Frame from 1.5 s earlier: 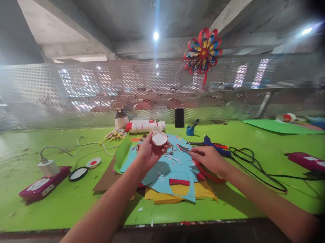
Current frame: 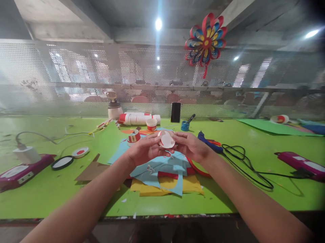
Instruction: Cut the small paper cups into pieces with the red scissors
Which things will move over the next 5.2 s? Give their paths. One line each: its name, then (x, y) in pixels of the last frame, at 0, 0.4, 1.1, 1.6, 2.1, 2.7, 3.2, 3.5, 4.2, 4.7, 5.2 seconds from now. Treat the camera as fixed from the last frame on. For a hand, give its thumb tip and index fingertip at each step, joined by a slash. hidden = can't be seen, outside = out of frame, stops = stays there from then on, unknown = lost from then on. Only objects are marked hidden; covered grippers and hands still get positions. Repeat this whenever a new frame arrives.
white paper cup bottom: (166, 140) (164, 138) (156, 135) (80, 152) (79, 162) (87, 158) (83, 164) (81, 163) stops
yellow paper strip: (115, 189) (115, 189) (115, 189) (115, 189) (115, 189) (115, 189) (115, 189) (115, 189) (112, 197) (106, 201) (110, 203)
left hand: (163, 139)/(172, 136) (160, 135)/(168, 136) (154, 131)/(156, 131) (82, 147)/(81, 143) (85, 164)/(87, 155) (84, 163)/(85, 161) (81, 165)/(84, 162) (113, 218)/(117, 189) (116, 229)/(120, 197) (110, 234)/(114, 204) (116, 224)/(119, 204)
right hand: (172, 137)/(171, 141) (170, 138)/(168, 140) (169, 138)/(169, 143) (166, 143)/(169, 145) (166, 150)/(168, 150) (165, 152)/(166, 150) (163, 151)/(165, 150) (161, 153)/(163, 152) (163, 157)/(162, 156) stops

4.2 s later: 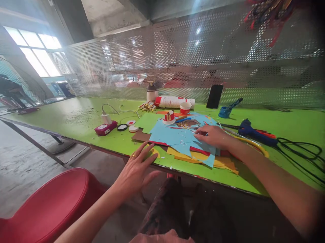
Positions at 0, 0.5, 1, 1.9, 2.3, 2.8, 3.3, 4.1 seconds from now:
yellow paper strip: (155, 153) (152, 153) (154, 155) (158, 158) (161, 164) (170, 152) (185, 127) (197, 127)
left hand: (158, 171)/(161, 154) (154, 173)/(159, 155) (158, 168)/(160, 157) (158, 167)/(164, 163) (160, 161)/(164, 161) (167, 159)/(172, 157) (148, 147)/(147, 142) (145, 148)/(150, 147)
right hand: (195, 136)/(194, 136) (195, 135)/(194, 135) (195, 135)/(194, 135) (191, 132)/(191, 136) (178, 148)/(178, 150) (171, 158)/(171, 162) (193, 119)/(196, 125) (203, 123)/(199, 126)

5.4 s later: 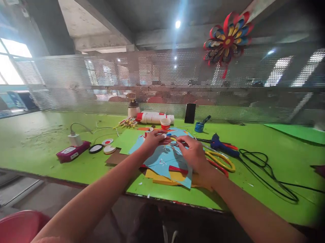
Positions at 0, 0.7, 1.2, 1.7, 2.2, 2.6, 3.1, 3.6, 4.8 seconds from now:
yellow paper strip: (174, 140) (175, 141) (183, 140) (187, 138) (189, 133) (188, 133) (172, 147) (177, 142) (176, 154)
left hand: (166, 136)/(167, 132) (162, 138)/(162, 138) (162, 139)/(163, 137) (170, 136)/(169, 135) (171, 140)/(173, 139) (166, 127)/(170, 127) (172, 147)/(174, 145) (174, 146)/(175, 141) (181, 150)/(176, 150)
right hand: (178, 142)/(176, 142) (182, 135)/(182, 136) (185, 134)/(184, 133) (188, 130)/(187, 129) (189, 128)/(188, 128) (187, 129)/(186, 130) (180, 145)/(177, 136) (183, 131)/(181, 138) (178, 136)/(181, 144)

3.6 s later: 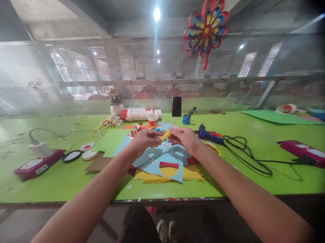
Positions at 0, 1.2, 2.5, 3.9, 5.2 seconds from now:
yellow paper strip: (165, 137) (165, 150) (164, 158) stops
left hand: (163, 142)/(163, 137) (169, 145)/(164, 146) (155, 150)/(160, 149) (157, 162)/(166, 160) (161, 172)/(164, 159)
right hand: (170, 125)/(168, 132) (165, 131)/(170, 139) (161, 151)/(161, 149) (205, 122)/(206, 121) (189, 111)/(190, 111)

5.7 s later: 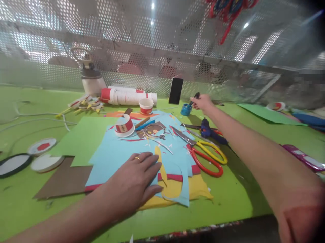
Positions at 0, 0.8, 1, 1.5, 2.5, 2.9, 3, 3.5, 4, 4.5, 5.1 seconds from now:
blue and black marker: (193, 100) (202, 100) (205, 97) (192, 100) (179, 127) (172, 138) (171, 138) (170, 139) (168, 141) (168, 142) (166, 143)
right hand: (189, 98)/(190, 98) (205, 94)/(202, 97) (204, 94)/(202, 96) (188, 98)/(189, 98) (182, 116)/(186, 127) (172, 130)/(175, 135) (172, 131)/(175, 136) (171, 132)/(173, 137) (169, 134)/(171, 140) (167, 136)/(170, 141) (165, 137)/(169, 141)

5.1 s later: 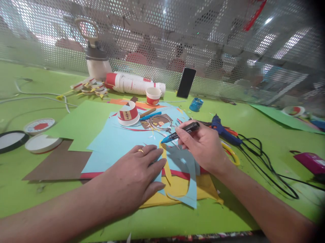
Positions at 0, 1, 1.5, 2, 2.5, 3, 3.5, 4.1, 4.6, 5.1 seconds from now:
right hand: (175, 128)/(178, 133) (174, 133)/(175, 136) (171, 134)/(173, 137) (182, 128)/(183, 135) (176, 130)/(180, 136) (175, 131)/(179, 137) (175, 131)/(180, 137) (175, 130)/(179, 136) (173, 131)/(177, 135) (171, 137)/(172, 137)

